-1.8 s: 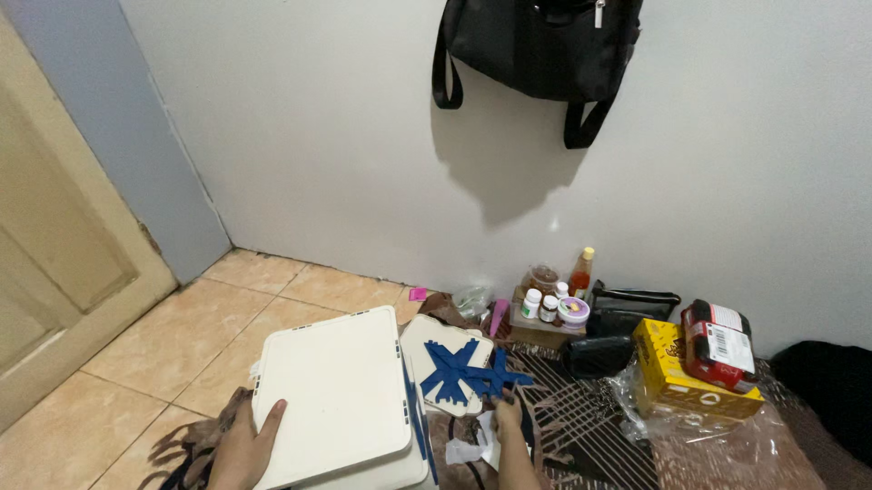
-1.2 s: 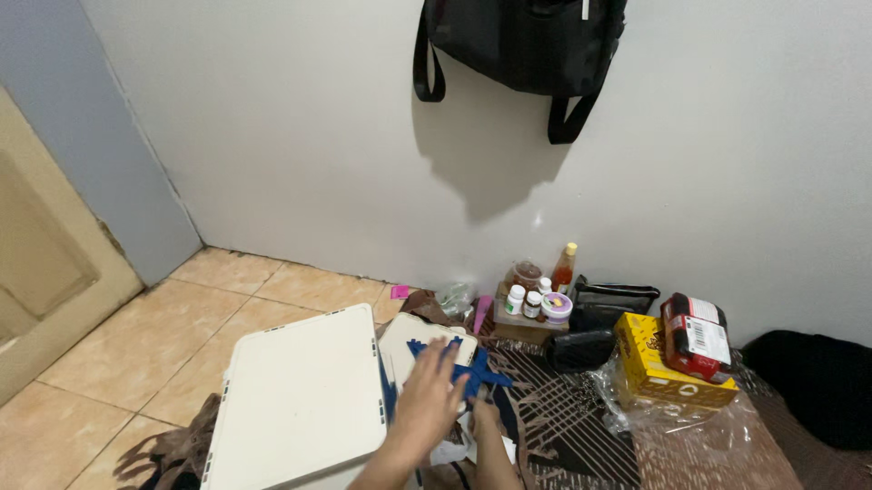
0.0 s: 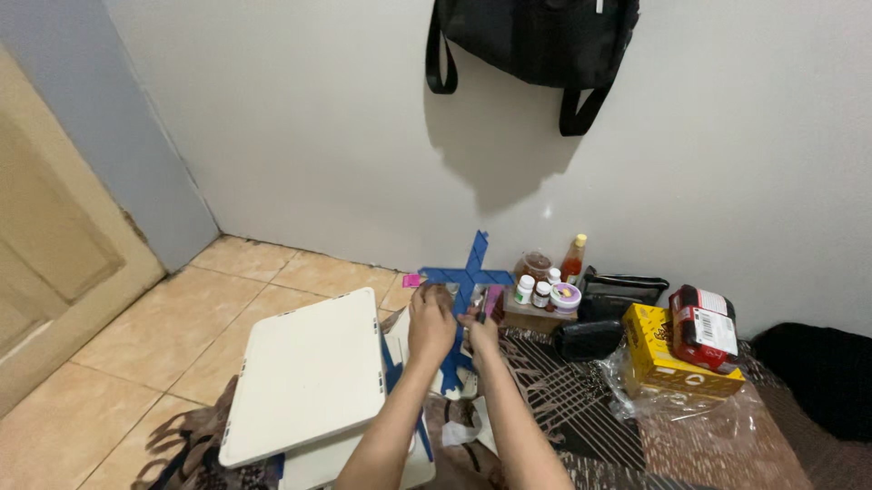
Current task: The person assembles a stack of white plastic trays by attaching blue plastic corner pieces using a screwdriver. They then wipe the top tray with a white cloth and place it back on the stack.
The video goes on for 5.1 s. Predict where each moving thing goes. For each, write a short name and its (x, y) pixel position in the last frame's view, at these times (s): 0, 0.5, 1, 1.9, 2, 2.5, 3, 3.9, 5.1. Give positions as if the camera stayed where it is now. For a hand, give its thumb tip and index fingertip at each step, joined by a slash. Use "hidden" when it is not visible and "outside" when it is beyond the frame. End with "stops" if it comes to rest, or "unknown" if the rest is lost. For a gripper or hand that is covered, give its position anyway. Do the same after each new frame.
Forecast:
stack of white plastic trays: (311, 388) (330, 400) (381, 393) (381, 425) (386, 423) stops
blue X-shaped plastic piece: (469, 278) (389, 267) (421, 280) (393, 298) (394, 301) (365, 329) (378, 309) (359, 324) (370, 292)
black-handled screwdriver: (482, 310) (388, 302) (432, 320) (416, 339) (424, 340) (420, 335) (435, 337) (406, 348) (405, 301)
left hand: (447, 309)/(435, 289) (249, 376)/(224, 384) (333, 396)/(332, 401) (325, 356)/(308, 341) (335, 349)/(313, 334) (330, 340)/(321, 329) (347, 353)/(342, 341) (367, 368)/(362, 346) (345, 324)/(348, 311)
right hand: (460, 317)/(466, 315) (371, 311)/(377, 307) (422, 324)/(425, 322) (403, 345)/(407, 340) (408, 343)/(413, 336) (408, 336)/(410, 333) (415, 335)/(411, 338) (385, 355)/(386, 349) (386, 316)/(390, 296)

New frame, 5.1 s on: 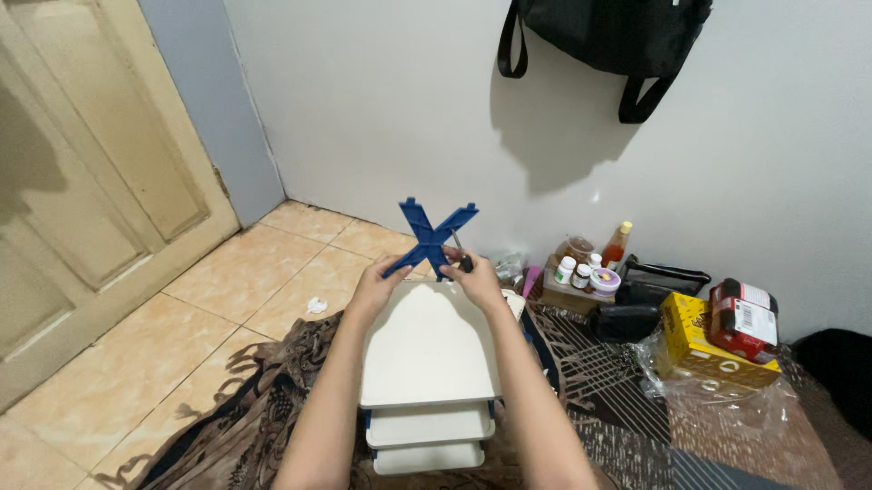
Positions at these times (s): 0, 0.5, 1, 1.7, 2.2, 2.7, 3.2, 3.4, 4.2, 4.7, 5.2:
blue X-shaped plastic piece: (432, 242) (439, 248) (430, 247) (430, 250) (428, 252) (426, 248) (428, 247) (426, 246) (429, 250) (419, 248) (393, 255)
black-handled screwdriver: (462, 255) (470, 259) (462, 264) (463, 266) (459, 268) (457, 267) (456, 267) (455, 267) (460, 267) (451, 269) (428, 272)
left hand: (410, 266)/(412, 255) (404, 270)/(403, 261) (397, 273)/(396, 267) (397, 277)/(396, 272) (401, 275)/(399, 268) (398, 278)/(397, 269) (397, 276)/(396, 271) (399, 274)/(395, 272) (399, 275)/(396, 272) (389, 281)/(386, 275) (364, 292)/(363, 284)
right hand: (443, 266)/(447, 250) (457, 265)/(462, 252) (451, 266)/(457, 253) (454, 267)/(458, 255) (457, 269)/(451, 254) (456, 270)/(451, 255) (459, 272)/(452, 256) (456, 271)/(454, 260) (455, 266)/(458, 260) (451, 271)/(448, 258) (429, 274)/(423, 264)

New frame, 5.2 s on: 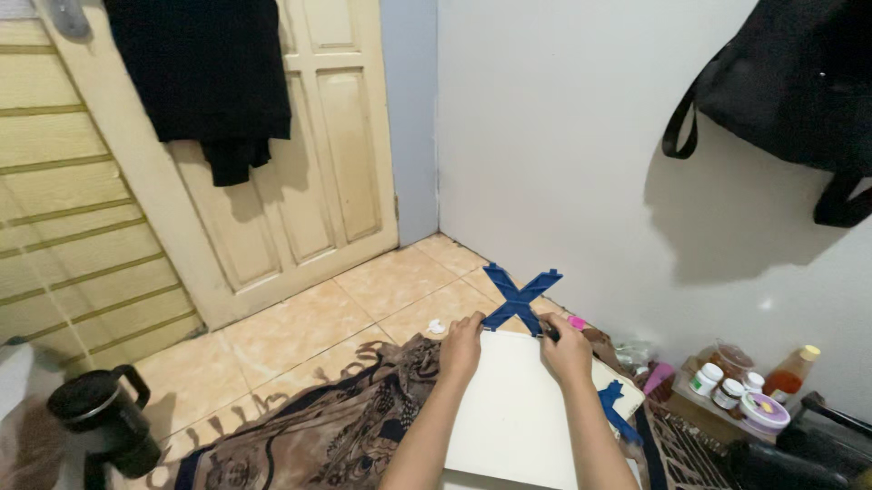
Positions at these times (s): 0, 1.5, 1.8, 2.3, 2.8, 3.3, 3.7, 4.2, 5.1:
stack of white plastic trays: (511, 414) (511, 414) (511, 414) (511, 414) (511, 414) (472, 384) (365, 375) (350, 368) (362, 359)
blue X-shaped plastic piece: (518, 301) (523, 311) (522, 304) (526, 301) (531, 301) (359, 270) stops
black-handled screwdriver: (546, 327) (549, 333) (547, 328) (550, 326) (562, 330) (533, 312) (423, 307) (403, 307) (420, 317)
left hand: (482, 326)/(483, 318) (486, 326)/(486, 322) (487, 324)/(487, 321) (486, 326)/(490, 323) (491, 327)/(494, 319) (426, 327)/(431, 333) (313, 325)/(314, 339) (309, 326)/(309, 343) (311, 349)/(297, 346)
right hand: (548, 330)/(544, 318) (554, 339)/(548, 326) (547, 332)/(547, 323) (551, 334)/(551, 324) (558, 335)/(574, 327) (519, 314)/(533, 323) (410, 311)/(422, 314) (394, 308)/(406, 308) (404, 319)/(420, 325)

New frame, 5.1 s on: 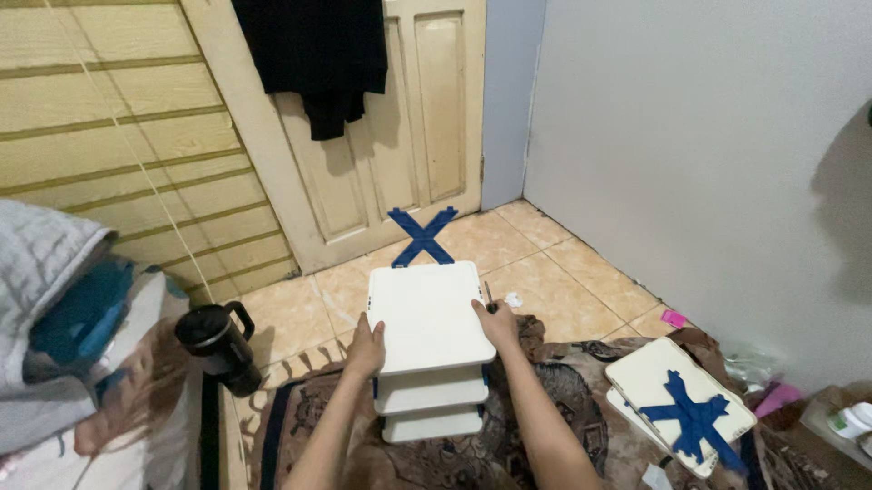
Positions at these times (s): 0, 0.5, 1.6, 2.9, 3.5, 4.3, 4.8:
stack of white plastic trays: (429, 340) (452, 352) (448, 348) (459, 351) stops
blue X-shaped plastic piece: (422, 237) (422, 237) (422, 237) (461, 264) stops
black-handled screwdriver: (489, 301) (521, 317) (512, 312) (487, 277) (487, 281) (508, 269) (503, 213)
left hand: (378, 321)/(364, 315) (399, 331)/(389, 316) (392, 338)/(387, 334) (440, 275)/(436, 281) stops
right hand: (472, 302)/(488, 309) (503, 319)/(509, 321) (498, 317)/(513, 324) (478, 282)/(484, 276) (483, 284)/(492, 281) (504, 271)/(506, 268) (495, 216)/(501, 214)

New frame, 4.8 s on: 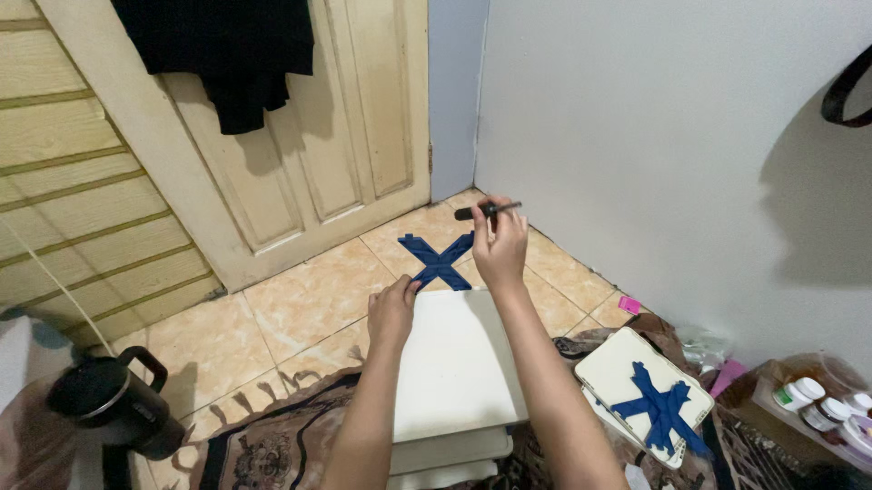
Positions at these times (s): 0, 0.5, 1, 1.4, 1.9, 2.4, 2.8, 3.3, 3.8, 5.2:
black-handled screwdriver: (485, 210) (438, 219) (449, 206) (438, 219) (452, 204) (442, 226) (445, 217) (452, 240) (443, 262) (457, 225)
right hand: (477, 214)/(482, 211) (434, 226)/(440, 217) (440, 221)/(443, 219) (435, 231)/(441, 225) (449, 210)/(452, 205) (442, 221)/(448, 213) (441, 222)/(445, 213) (451, 244)/(459, 245) (448, 269)/(458, 264) (461, 245)/(465, 226)

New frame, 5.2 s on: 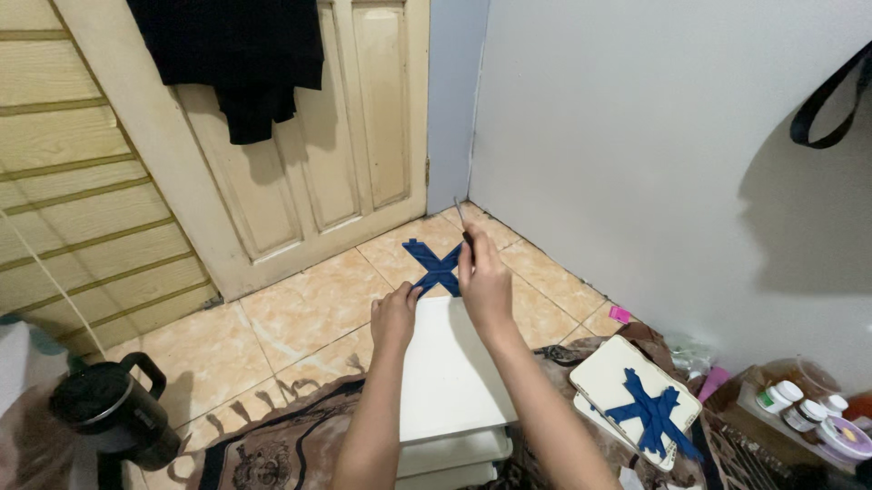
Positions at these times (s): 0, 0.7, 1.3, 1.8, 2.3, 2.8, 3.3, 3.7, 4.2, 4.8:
black-handled screwdriver: (465, 229) (465, 234) (496, 253) (480, 304) (460, 326) (460, 326) (460, 326) (460, 326) (460, 326) hidden
left hand: (419, 286)/(412, 296) (418, 287)/(411, 295) (377, 286)/(373, 285) (396, 304)/(378, 314) (402, 301)/(394, 280) (420, 286)/(413, 282) (420, 286)/(413, 288) (408, 289)/(405, 288) (389, 297)/(389, 294) (389, 299)/(392, 290)
right hand: (464, 249)/(468, 231) (457, 247)/(459, 239) (491, 262)/(494, 255) (478, 305)/(482, 297) (468, 288)/(467, 283) (451, 280)/(450, 273) (453, 279)/(451, 275) (442, 293)/(456, 273) (421, 280)/(439, 268) (424, 304)/(421, 293)

